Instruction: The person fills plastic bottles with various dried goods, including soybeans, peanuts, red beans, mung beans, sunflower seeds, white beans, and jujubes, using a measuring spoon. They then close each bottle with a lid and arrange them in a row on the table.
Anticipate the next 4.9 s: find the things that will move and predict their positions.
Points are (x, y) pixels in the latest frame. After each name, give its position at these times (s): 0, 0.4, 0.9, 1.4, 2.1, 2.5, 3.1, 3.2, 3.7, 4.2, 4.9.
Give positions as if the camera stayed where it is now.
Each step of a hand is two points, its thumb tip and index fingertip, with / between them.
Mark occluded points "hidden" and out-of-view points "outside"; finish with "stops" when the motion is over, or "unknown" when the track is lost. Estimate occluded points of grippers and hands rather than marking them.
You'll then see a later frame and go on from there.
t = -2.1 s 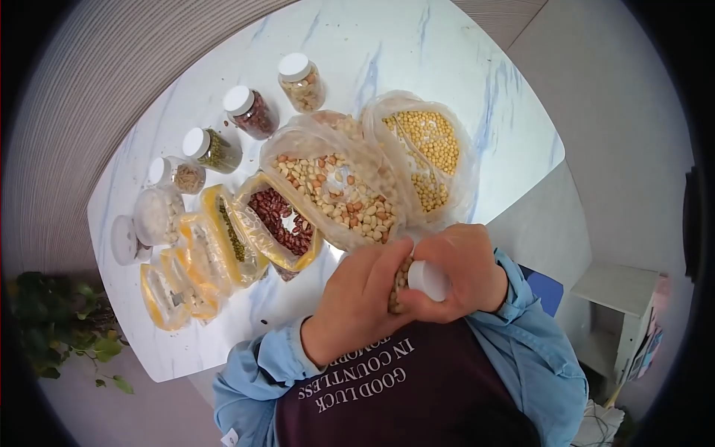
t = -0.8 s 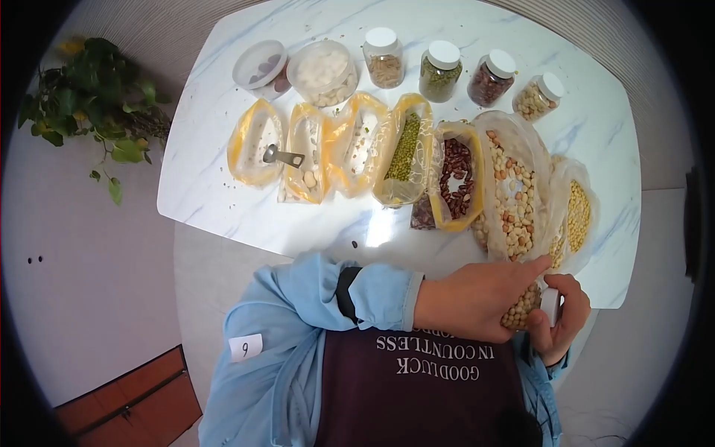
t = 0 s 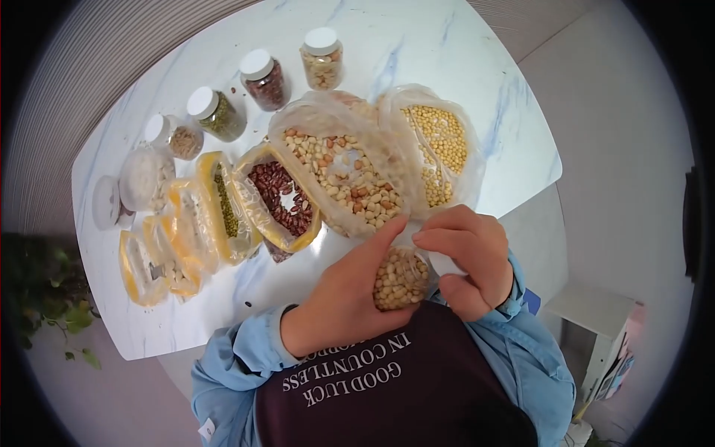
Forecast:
clear plastic soybean bottle: (400, 278) (395, 248) (411, 168) (412, 157) (409, 157) (415, 156) (267, 247) (249, 282) (198, 343) (185, 339) (239, 294)
white soybean bottle lid: (446, 264) (493, 231) hidden hidden hidden hidden hidden hidden hidden hidden hidden
metal measuring spoon: (160, 272) (160, 272) (160, 272) (160, 272) (160, 272) (160, 272) (160, 272) (160, 272) (160, 272) (156, 270) (261, 319)
left hand: (412, 308)/(400, 216) (405, 280)/(387, 204) (419, 198)/(401, 136) (415, 187)/(403, 129) (416, 186)/(402, 126) (420, 186)/(407, 127) (328, 277)/(251, 206) (298, 308)/(225, 251) (226, 347)/(181, 328) (210, 345)/(170, 323) (263, 314)/(214, 262)
right hand: (438, 277)/(421, 240) (476, 223)/(473, 211) (488, 182)/(481, 178) (484, 181)/(473, 174) (486, 192)/(476, 182) (486, 194)/(476, 184) (502, 230)/(485, 223) (489, 258)/(468, 253) (165, 271)/(174, 250) (155, 266)/(165, 251) (336, 322)/(323, 323)

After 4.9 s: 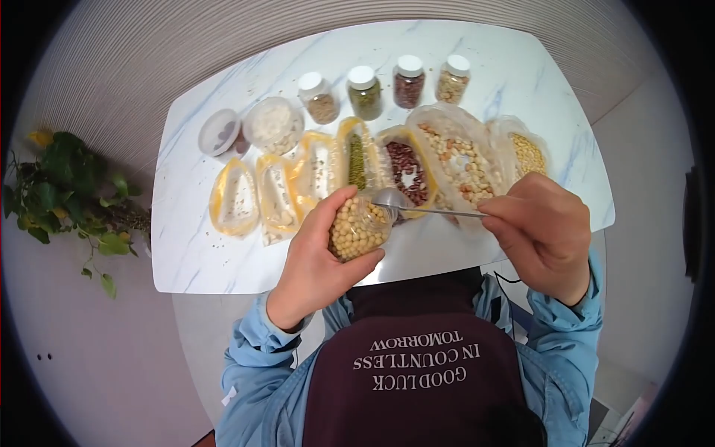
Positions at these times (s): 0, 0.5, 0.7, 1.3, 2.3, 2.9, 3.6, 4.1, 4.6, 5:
clear plastic soybean bottle: (360, 227) (424, 214) (425, 218) (429, 208) (530, 168) (526, 150) (523, 147) (519, 154) stops
metal measuring spoon: (427, 208) (500, 200) (498, 196) (508, 179) (572, 183) (574, 218) (518, 249) (512, 250) (507, 249) (488, 255)
left hand: (372, 255)/(350, 189) (432, 245)/(425, 177) (430, 251)/(429, 182) (441, 242)/(434, 174) (536, 201)/(530, 140) (518, 171)/(522, 133) (518, 169)/(516, 136) (509, 172)/(511, 136) stops
right hand: (485, 221)/(487, 207) (540, 205)/(536, 202) (537, 183)/(528, 187) (552, 173)/(542, 174) (590, 206)/(589, 199) (597, 231)/(593, 226) (547, 249)/(541, 248) (542, 250)/(535, 250) (537, 249)/(530, 248) (517, 256)/(510, 254)

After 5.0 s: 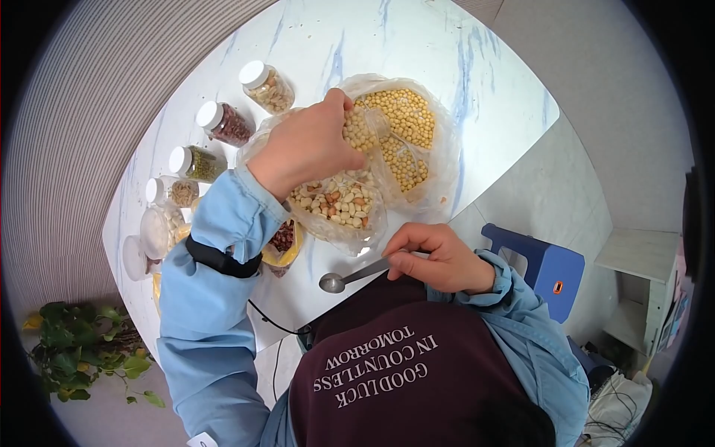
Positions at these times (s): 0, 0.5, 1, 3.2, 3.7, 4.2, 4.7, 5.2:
clear plastic soybean bottle: (361, 129) (365, 130) hidden (364, 118) (363, 117) (357, 127) (362, 125) (378, 124)

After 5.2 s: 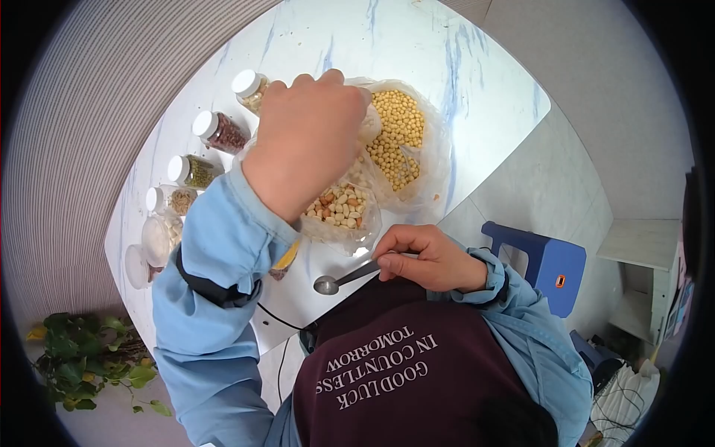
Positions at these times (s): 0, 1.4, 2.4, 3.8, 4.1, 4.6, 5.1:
clear plastic soybean bottle: (368, 121) hidden (367, 107) (365, 262) (364, 261) (366, 296) (348, 262)
white soybean bottle lid: hidden hidden hidden (423, 211) (406, 237) (393, 269) (375, 254)
metal measuring spoon: (354, 275) (355, 276) (352, 279) (377, 146) (341, 196) (325, 264) (319, 221)
left hand: (340, 140)/(353, 98) (351, 116)/(384, 102) (335, 117)/(378, 89) (374, 300)/(341, 247) (381, 294)/(348, 239) (358, 292)/(366, 257) (357, 282)/(339, 253)
right hand: (383, 262)/(378, 262) (381, 265)/(376, 265) (379, 269)/(374, 268) (439, 167)/(424, 160) (415, 207)/(406, 191) (399, 240)/(384, 229) (388, 210)/(370, 205)

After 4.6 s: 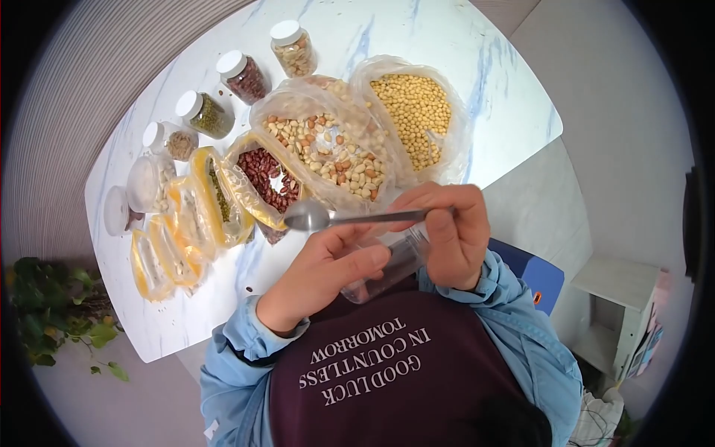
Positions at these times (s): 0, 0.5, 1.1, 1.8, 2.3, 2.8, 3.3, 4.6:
clear plastic soybean bottle: (384, 266) (372, 227) (218, 287) (214, 280) (236, 274) (322, 296) (335, 276) (371, 8)
white soybean bottle lid: (426, 237) (404, 221) (181, 269) (176, 258) (209, 253) (343, 274) (371, 271) outside
metal measuring spoon: (363, 218) (363, 173) (340, 254) (317, 257) (361, 177) stops
left hand: (381, 259)/(387, 226) (369, 253)/(367, 214) (224, 316)/(182, 249) (213, 306)/(176, 242) (246, 305)/(199, 234) (329, 318)/(316, 244) (332, 300)/(338, 252) (301, 279)/(272, 236)
right hand: (437, 208)/(423, 195) (428, 178)/(408, 171) (376, 247)/(372, 250) (365, 269)/(344, 264) (396, 212)/(382, 198) (368, 296)/(334, 275) (365, 290)/(362, 241) outside

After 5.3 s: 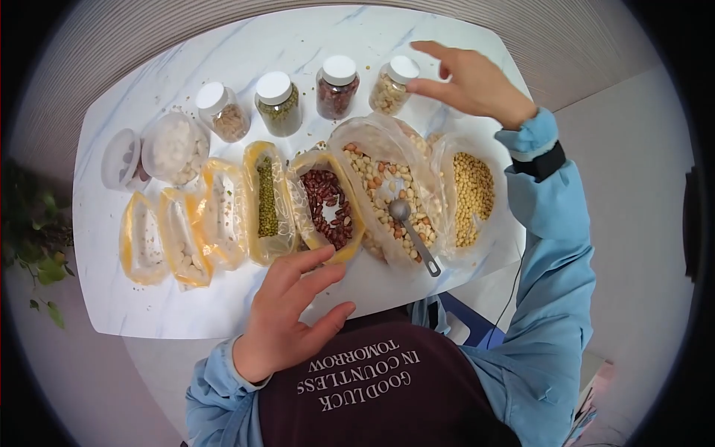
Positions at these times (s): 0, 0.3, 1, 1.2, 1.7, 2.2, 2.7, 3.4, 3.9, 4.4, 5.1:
clear plastic peanut bottle: (391, 89) (394, 92) (390, 202) (371, 217) (339, 238) (343, 237) (345, 207) (361, 188) (371, 193) (364, 191) (350, 179)
white peanut bottle lid: (403, 69) (406, 67) (446, 174) (436, 197) (423, 226) (458, 205) hidden hidden hidden hidden (497, 299)
left hand: (344, 306)/(341, 272) (322, 314)/(323, 279) (396, 232)/(389, 145) (385, 257)/(392, 172) (370, 281)/(362, 198) (370, 296)/(369, 207) (349, 256)/(354, 180) (371, 234)/(365, 172) (381, 239)/(380, 184) (365, 235)/(360, 176) (356, 221)/(358, 157)
right hand: (414, 85)/(420, 46) (393, 78)/(405, 54) (411, 188)/(439, 160) (394, 221)/(424, 180) (407, 265)/(396, 220) (460, 226)/(439, 197) (458, 210)/(453, 201) (448, 228)/(436, 221) (468, 215)/(453, 198) (473, 227)/(453, 207) (486, 293)/(476, 281)

